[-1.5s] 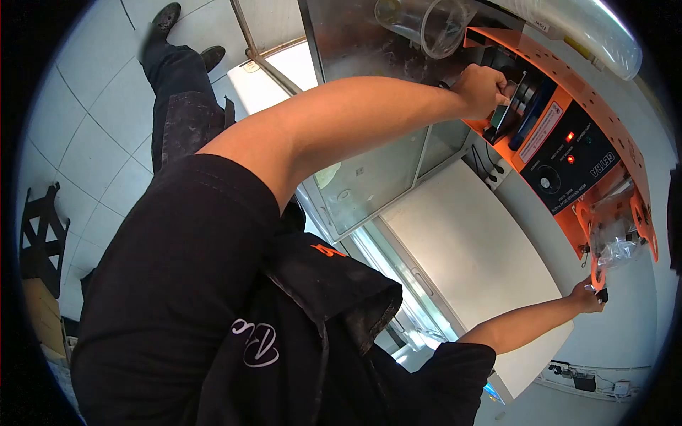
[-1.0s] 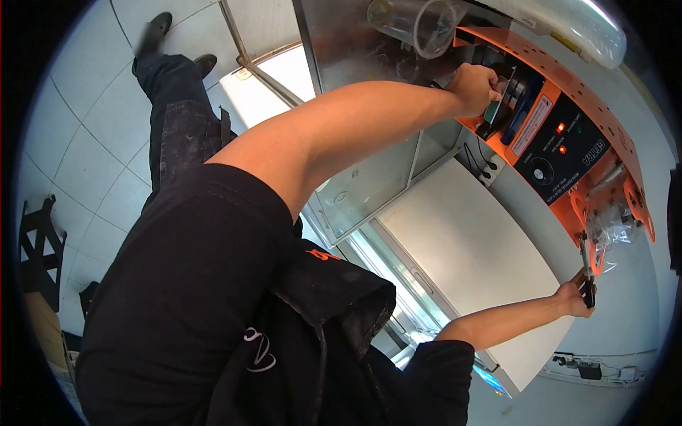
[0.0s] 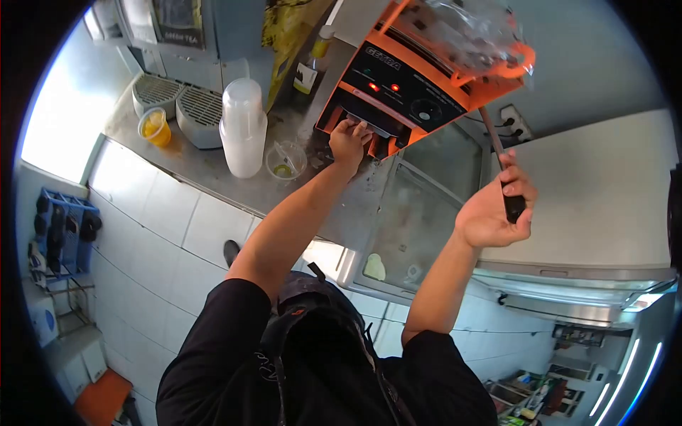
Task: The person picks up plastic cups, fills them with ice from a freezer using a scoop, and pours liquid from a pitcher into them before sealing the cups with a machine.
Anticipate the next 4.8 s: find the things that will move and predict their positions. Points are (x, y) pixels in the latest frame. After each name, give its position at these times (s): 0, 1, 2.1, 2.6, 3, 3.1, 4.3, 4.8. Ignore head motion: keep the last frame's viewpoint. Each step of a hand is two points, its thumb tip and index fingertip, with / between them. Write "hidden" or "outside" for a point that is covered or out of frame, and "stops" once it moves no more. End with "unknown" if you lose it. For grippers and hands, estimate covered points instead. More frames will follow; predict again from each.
sealer lever with black grip: (510, 195) (499, 188) (492, 191) (491, 192) (494, 188) (495, 190) (494, 185) (497, 179)
clear plastic measuring cup: (286, 161) (286, 161) (285, 114) stops
left hand: (364, 121)/(361, 122) (240, 291)/(248, 303) (305, 157)/(296, 131) (298, 237)/(294, 234) (240, 274)/(235, 280) (241, 279)/(238, 287) (346, 134)/(343, 127) (357, 126)/(363, 118)

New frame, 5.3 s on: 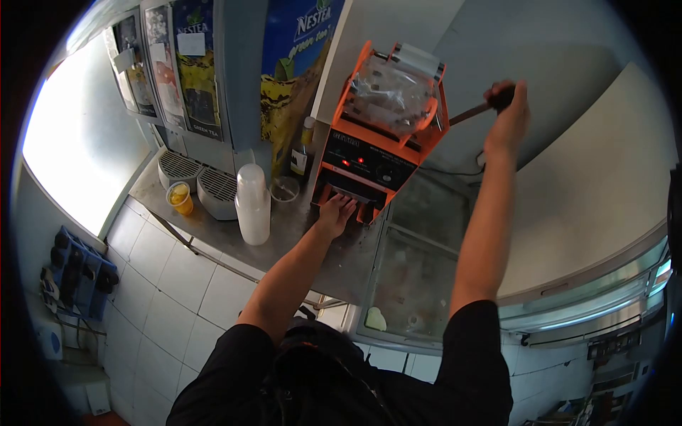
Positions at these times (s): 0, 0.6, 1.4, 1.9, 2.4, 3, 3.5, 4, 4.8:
sealer lever with black grip: (498, 99) (477, 49) stops
metal sliding cup tray: (348, 194) (347, 191) (339, 209) (338, 220) (332, 224) (326, 226) (325, 226) (330, 223) (348, 222)
roll of clear sealing film: (390, 94) (385, 99) (376, 98) (388, 99) (382, 107) (389, 100) (380, 109) (395, 108) (395, 108)
left hand: (342, 197)/(347, 190) (344, 209)/(344, 199) (333, 249)/(334, 234) (328, 266)/(329, 249) (332, 262)/(331, 249) (330, 263)/(330, 249) (328, 262)/(327, 249) (325, 262)/(325, 250) (334, 204)/(331, 201)
right hand: (522, 83)/(497, 91) (377, 61)/(400, 53) (351, 122)/(384, 89) (364, 78)/(396, 71) (358, 99)/(387, 76) (354, 110)/(384, 76) (349, 137)/(360, 96) (342, 211)/(361, 196) (358, 199)/(370, 203)

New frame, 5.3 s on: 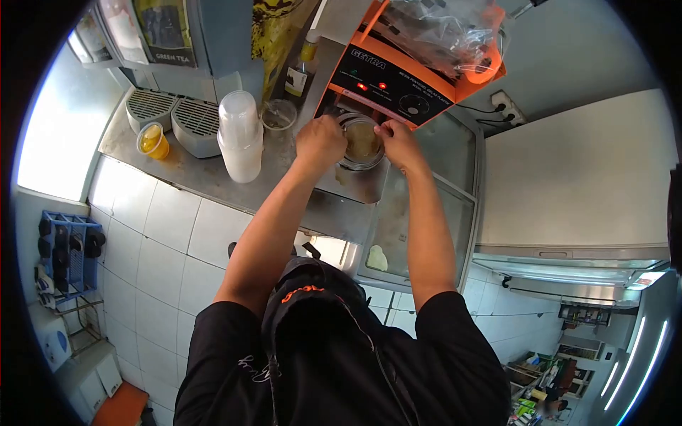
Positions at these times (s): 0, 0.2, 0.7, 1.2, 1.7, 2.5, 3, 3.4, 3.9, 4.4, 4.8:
sealer lever with black grip: (533, 3) (533, 3) (533, 3) (533, 3) (533, 3) (533, 3) (533, 3) (533, 3) (533, 3) (533, 3) (550, 2)
plastic cup of yellowish tea: (361, 141) (384, 146) (434, 251) (433, 256) (439, 258) stops
plastic cup of yellow iced tea: (153, 142) (153, 142) (153, 142) (153, 142) (153, 142) (239, 213) (398, 138) (375, 129) (363, 138) (351, 130) (351, 130)
left hand: (338, 132)/(334, 134) (366, 134)/(358, 134) (424, 250)/(421, 241) (350, 271)/(356, 273) (171, 163)/(142, 153) (263, 226)/(237, 178) (363, 181)/(343, 112) (253, 234)/(253, 206) (220, 236)/(229, 213) (311, 234)/(317, 218) (350, 200)/(351, 199)
right hand: (375, 126)/(381, 130) (405, 133)/(399, 134) (447, 244)/(443, 245) (427, 268)/(433, 266) (411, 286)/(408, 287) (265, 267)/(289, 194) (378, 149)/(421, 107) (357, 136)/(394, 109) (346, 150)/(379, 126) (550, 36)/(581, 39) (531, 2)/(548, 7)

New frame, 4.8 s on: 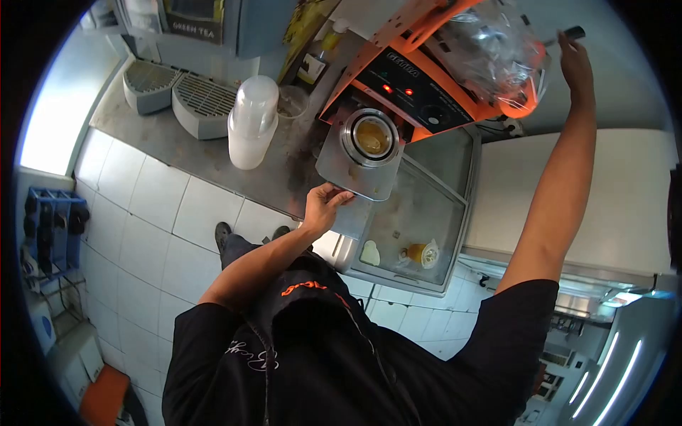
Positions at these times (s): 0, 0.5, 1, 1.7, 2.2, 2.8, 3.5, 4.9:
sealer lever with black grip: (572, 34) (580, 36) (613, 73) (606, 121) (532, 197) (512, 202) (522, 206) (512, 203)
metal sliding cup tray: (363, 149) (371, 121) (376, 117) (375, 113) (374, 117) stops
left hand: (350, 193)/(351, 192) (365, 144)/(365, 145) (374, 126)/(372, 127) (376, 122)/(374, 123) (373, 123)/(372, 123) (297, 248)/(297, 244) (182, 275)/(198, 254) unknown
right hand: (555, 31)/(569, 38) (589, 44)/(573, 26) (625, 65)/(626, 74) (624, 119)/(619, 126) (546, 219)/(529, 213) (531, 228)/(513, 215) (537, 225)/(522, 206) (537, 226)/(516, 217)

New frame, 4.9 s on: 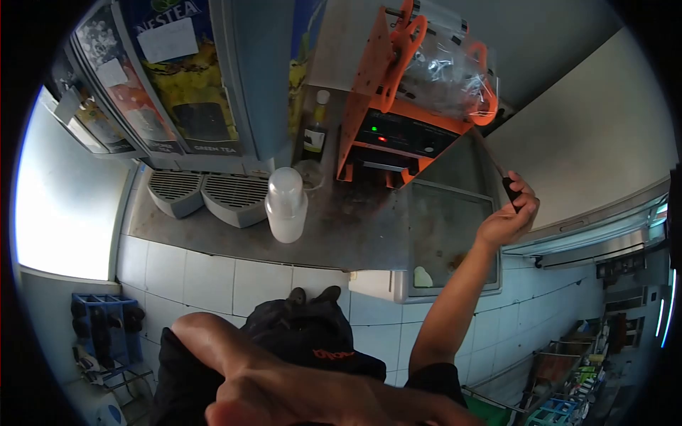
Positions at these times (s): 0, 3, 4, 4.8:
sealer lever with black grip: (511, 192) (510, 191) (511, 191) (510, 17)
right hand: (535, 202)/(517, 202) (534, 203)/(516, 202) (532, 202)/(518, 202) outside

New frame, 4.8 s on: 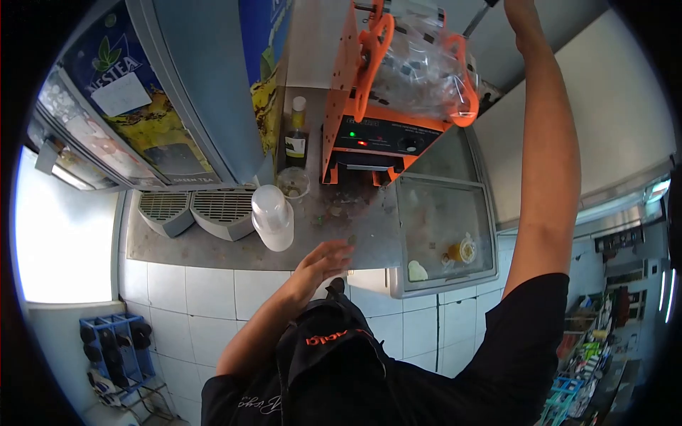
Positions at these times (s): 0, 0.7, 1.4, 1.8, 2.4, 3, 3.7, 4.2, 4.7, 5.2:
metal sliding cup tray: (362, 168) (369, 169) (374, 189) (372, 195) stops
plastic cup of yellow iced tea: hidden hidden (396, 188) (396, 188) (369, 180) (369, 181) (370, 181) (371, 179) (384, 187) (411, 263)
left hand: (338, 254)/(344, 240) (360, 186)/(351, 173) (360, 237)/(354, 219) (361, 246)/(351, 227) (358, 251)/(351, 232) (350, 251)/(350, 235) (346, 249)/(348, 234) (346, 238)/(345, 227) (393, 217)/(371, 166) (412, 275)/(415, 229)
right hand: outside (403, 51)/(422, 34) (401, 106)/(449, 64) (391, 130)/(426, 91) (363, 180)/(381, 164) (364, 180)/(384, 167) (373, 169)/(387, 170) (377, 168)/(387, 173) (402, 182)/(404, 184) (435, 243)/(430, 242)

